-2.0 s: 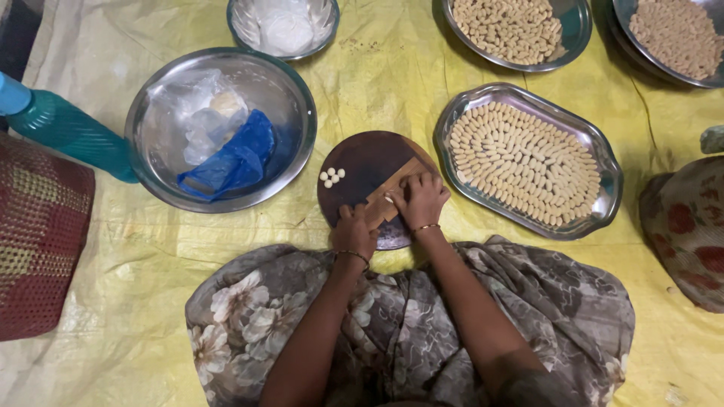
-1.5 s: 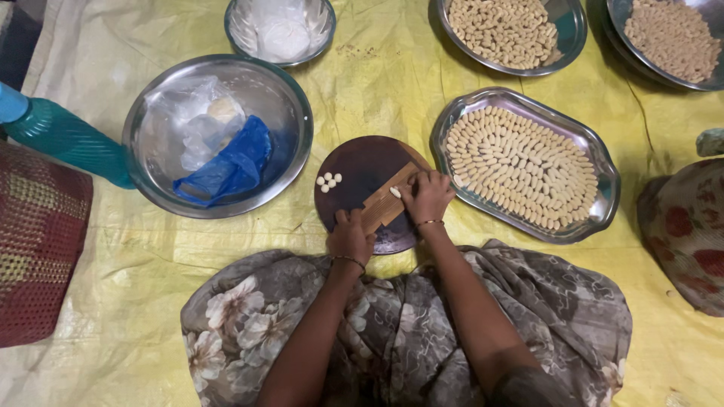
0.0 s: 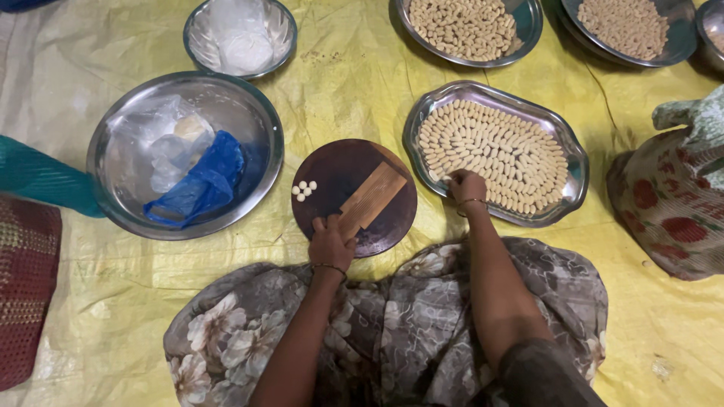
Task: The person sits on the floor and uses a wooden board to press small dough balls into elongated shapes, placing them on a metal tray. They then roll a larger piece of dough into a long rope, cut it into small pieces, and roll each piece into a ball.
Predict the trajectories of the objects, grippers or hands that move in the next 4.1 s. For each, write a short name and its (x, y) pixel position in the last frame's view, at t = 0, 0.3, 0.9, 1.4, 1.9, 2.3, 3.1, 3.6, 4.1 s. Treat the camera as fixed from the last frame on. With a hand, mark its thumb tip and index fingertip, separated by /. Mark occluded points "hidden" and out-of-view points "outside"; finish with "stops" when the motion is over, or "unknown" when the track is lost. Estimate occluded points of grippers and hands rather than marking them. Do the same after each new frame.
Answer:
small dough piece: (312, 185) (312, 185) (312, 185) (312, 185) (337, 171) (357, 206) (368, 195) (379, 185) (378, 184)
right hand: (446, 183)/(452, 179) (442, 185)/(447, 181) (446, 168)/(446, 167) (325, 182)/(322, 171) (334, 175)/(335, 168) (351, 213)/(359, 199) (367, 193)/(384, 180) (383, 181)/(396, 176) (374, 187)/(383, 178)

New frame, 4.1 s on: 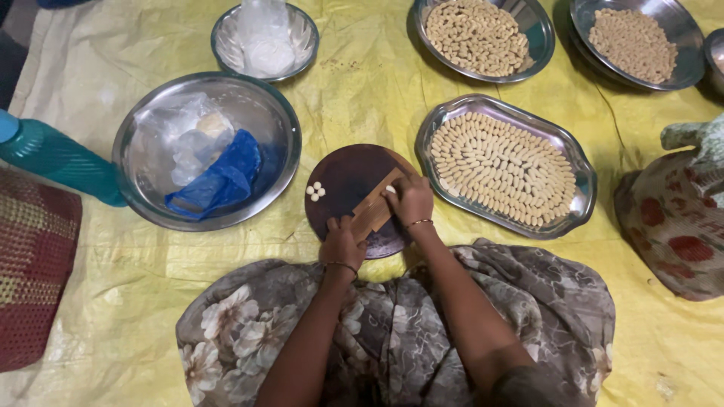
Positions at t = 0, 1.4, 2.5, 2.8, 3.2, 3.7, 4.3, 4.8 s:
ridged wooden board: (377, 206) (385, 204) (380, 206) (389, 198) (387, 199) (384, 196) (380, 206) (381, 208)
small dough piece: (390, 190) (467, 196) hidden hidden hidden hidden hidden hidden
small dough piece: (321, 192) (321, 192) (321, 192) (321, 192) (325, 191) (373, 212) (380, 209) (391, 199)
right hand: (386, 192)/(395, 185) (463, 200)/(470, 195) (402, 174)/(401, 161) (328, 196)/(322, 186) (327, 192)/(324, 186) (368, 216)/(377, 205) (379, 207)/(398, 191) (391, 196)/(407, 181)

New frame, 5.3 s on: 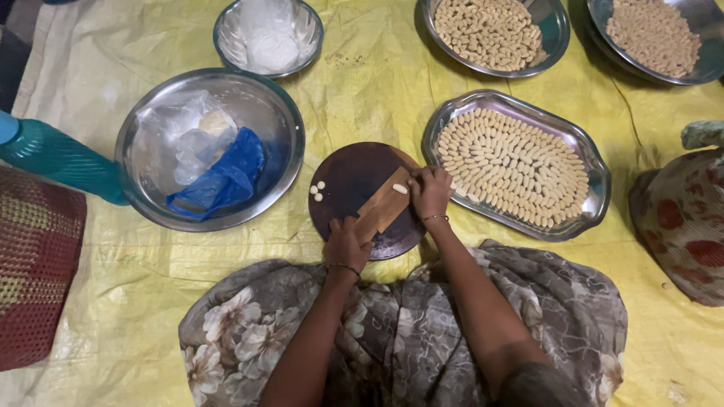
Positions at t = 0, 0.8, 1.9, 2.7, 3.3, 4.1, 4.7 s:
small dough piece: (400, 189) (439, 174) (489, 196) hidden hidden hidden hidden
small dough piece: (321, 185) (321, 185) (321, 185) (319, 183) (373, 214) (383, 204) (391, 193)
right hand: (409, 181)/(415, 173) (437, 178)/(441, 172) (490, 196)/(489, 193) (325, 184)/(308, 163) (366, 219)/(371, 211) (379, 200)/(399, 185) (392, 190)/(415, 167)

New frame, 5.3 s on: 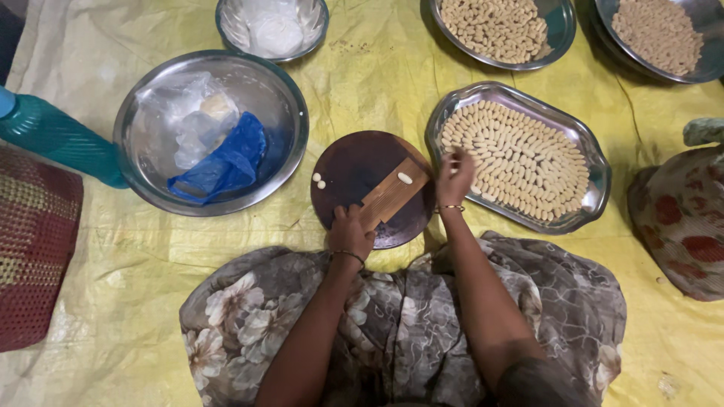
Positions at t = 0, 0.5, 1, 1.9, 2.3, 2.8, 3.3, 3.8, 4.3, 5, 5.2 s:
small dough piece: (321, 184) (321, 184) (321, 184) (321, 184) (321, 184) (321, 184) (321, 184) (321, 184) (321, 184) (328, 189) (360, 178)
right hand: (448, 156)/(454, 150) (405, 180)/(410, 172) (509, 193)/(517, 190) (500, 207)/(503, 202) (498, 198)/(501, 193) (489, 208)/(494, 201) (457, 189)/(464, 186) (471, 208)/(478, 205) (434, 181)/(438, 180) (322, 196)/(330, 187) (357, 182)/(360, 175)

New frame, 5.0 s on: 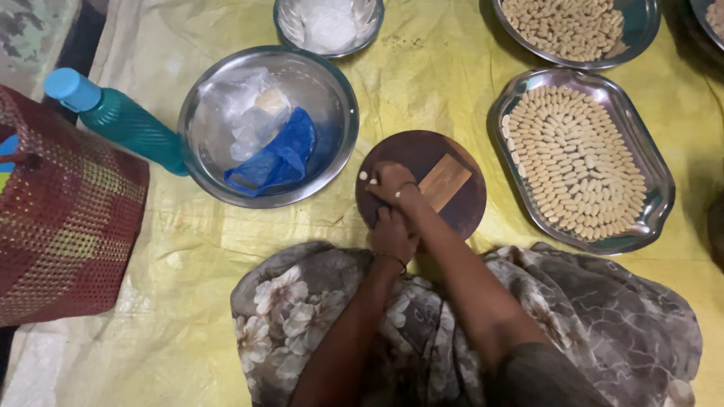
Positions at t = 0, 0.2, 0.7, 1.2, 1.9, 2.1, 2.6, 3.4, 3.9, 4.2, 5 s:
ridged wooden board: (439, 187) (427, 194) (426, 187) (425, 191) (427, 192) (428, 192) (424, 195) (432, 193) (433, 192) (432, 193) (437, 188)
small dough piece: (373, 181) (407, 172) (424, 195) (428, 189) (441, 176) (441, 176) (439, 173) (525, 173) (524, 179) (524, 180) hidden
right hand: (367, 188)/(375, 180) (404, 175)/(407, 168) (415, 200)/(437, 178) (425, 184)/(448, 168) (450, 168)/(477, 147) (472, 161)/(483, 150) (435, 178)/(443, 169) (525, 175)/(532, 173) (523, 178)/(528, 176) (529, 177)/(528, 173) (381, 179)/(374, 165)

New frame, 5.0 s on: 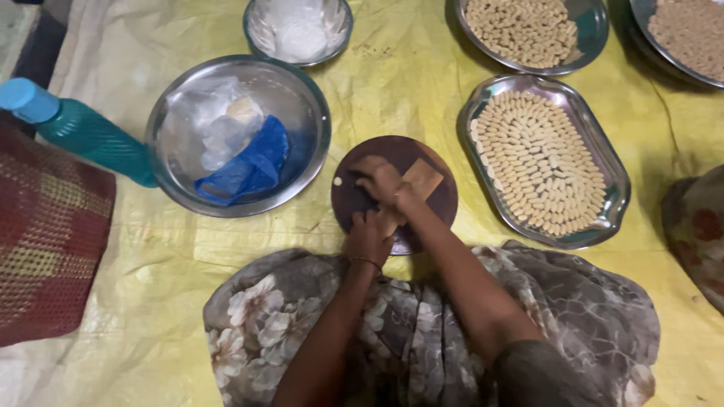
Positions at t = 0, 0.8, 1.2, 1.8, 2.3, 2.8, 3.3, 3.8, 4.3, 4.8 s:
small dough piece: (337, 181) (398, 204) (397, 198) (406, 188) (413, 181) (421, 183) (420, 183) (521, 180) (504, 186) hidden
right hand: (358, 183)/(350, 170) (394, 209)/(398, 200) (393, 204)/(410, 176) (407, 185)/(428, 168) (415, 180)/(435, 166) (437, 172)/(444, 170) (417, 186)/(424, 178) (514, 179)/(524, 177) (504, 190)/(510, 185) (504, 188)/(510, 183)

